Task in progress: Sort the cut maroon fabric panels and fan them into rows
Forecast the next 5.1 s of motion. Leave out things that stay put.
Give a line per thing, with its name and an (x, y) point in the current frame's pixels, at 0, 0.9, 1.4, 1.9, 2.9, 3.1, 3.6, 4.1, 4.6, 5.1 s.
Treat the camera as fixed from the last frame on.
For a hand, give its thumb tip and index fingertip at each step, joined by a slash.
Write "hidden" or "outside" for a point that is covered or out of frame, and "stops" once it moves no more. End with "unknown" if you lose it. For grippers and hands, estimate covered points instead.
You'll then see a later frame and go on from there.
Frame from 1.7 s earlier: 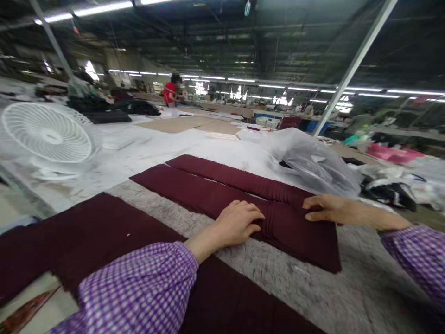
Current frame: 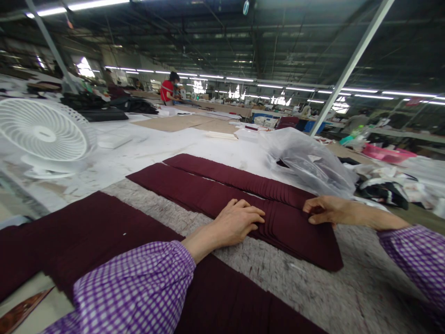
left hand: (257, 226)/(263, 223) (258, 226)/(267, 226) (245, 227)/(271, 229) (246, 226)/(271, 229) (254, 226)/(267, 220) (248, 225)/(273, 222) (246, 226)/(274, 230) (245, 226)/(274, 230) (246, 225)/(273, 229) (252, 225)/(271, 219)

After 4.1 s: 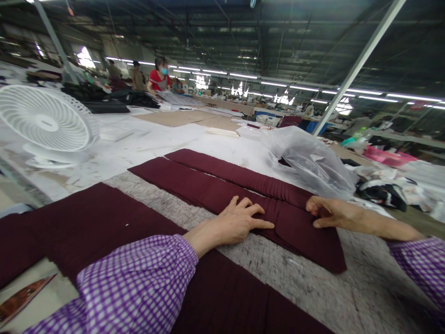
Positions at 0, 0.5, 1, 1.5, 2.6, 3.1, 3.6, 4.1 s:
stack of maroon fabric panels: (309, 234) (308, 233) (307, 234) (298, 229) (295, 224) (297, 224) (303, 228) (303, 232)
left hand: (246, 222)/(274, 227) (247, 221)/(273, 226) (253, 221)/(271, 216) (257, 222)/(266, 216) (253, 217)/(262, 212) (253, 217)/(263, 213) (253, 217)/(271, 214) (253, 220)/(273, 225)

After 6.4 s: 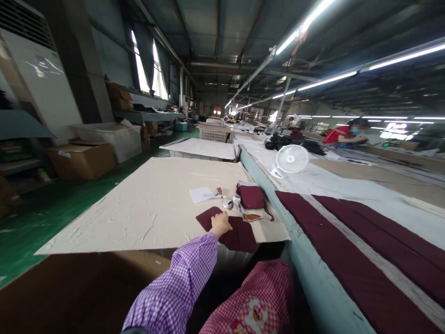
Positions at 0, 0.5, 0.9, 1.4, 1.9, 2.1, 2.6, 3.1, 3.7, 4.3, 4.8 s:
small bunch of maroon fabric panels: (236, 234) (243, 227) (353, 288) (415, 309) outside outside outside outside outside outside outside
left hand: (232, 222)/(227, 216) (241, 217)/(239, 214) (333, 245)/(348, 255) (442, 285)/(417, 273) outside/(433, 275) outside/(442, 293) outside outside outside outside outside

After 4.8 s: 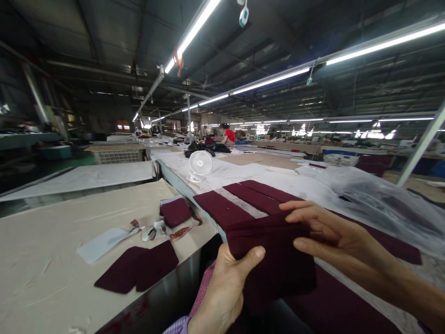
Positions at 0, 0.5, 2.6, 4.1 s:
small bunch of maroon fabric panels: (274, 258) (271, 256) (270, 260) (274, 270)
right hand: (291, 238)/(286, 227) (280, 249)/(293, 261) unknown

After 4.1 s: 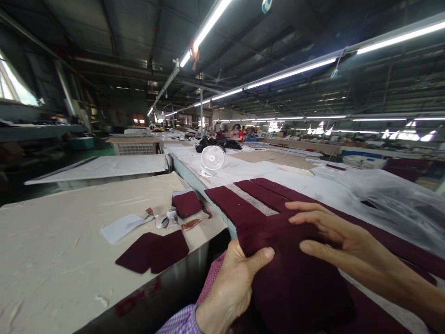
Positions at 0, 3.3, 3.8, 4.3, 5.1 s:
small bunch of maroon fabric panels: (292, 269) (428, 297) (429, 298) (427, 298) (423, 292)
right hand: (298, 241)/(289, 228) (386, 259)/(386, 256) (389, 260)/(385, 255) (385, 258)/(387, 255) (379, 258)/(379, 255)

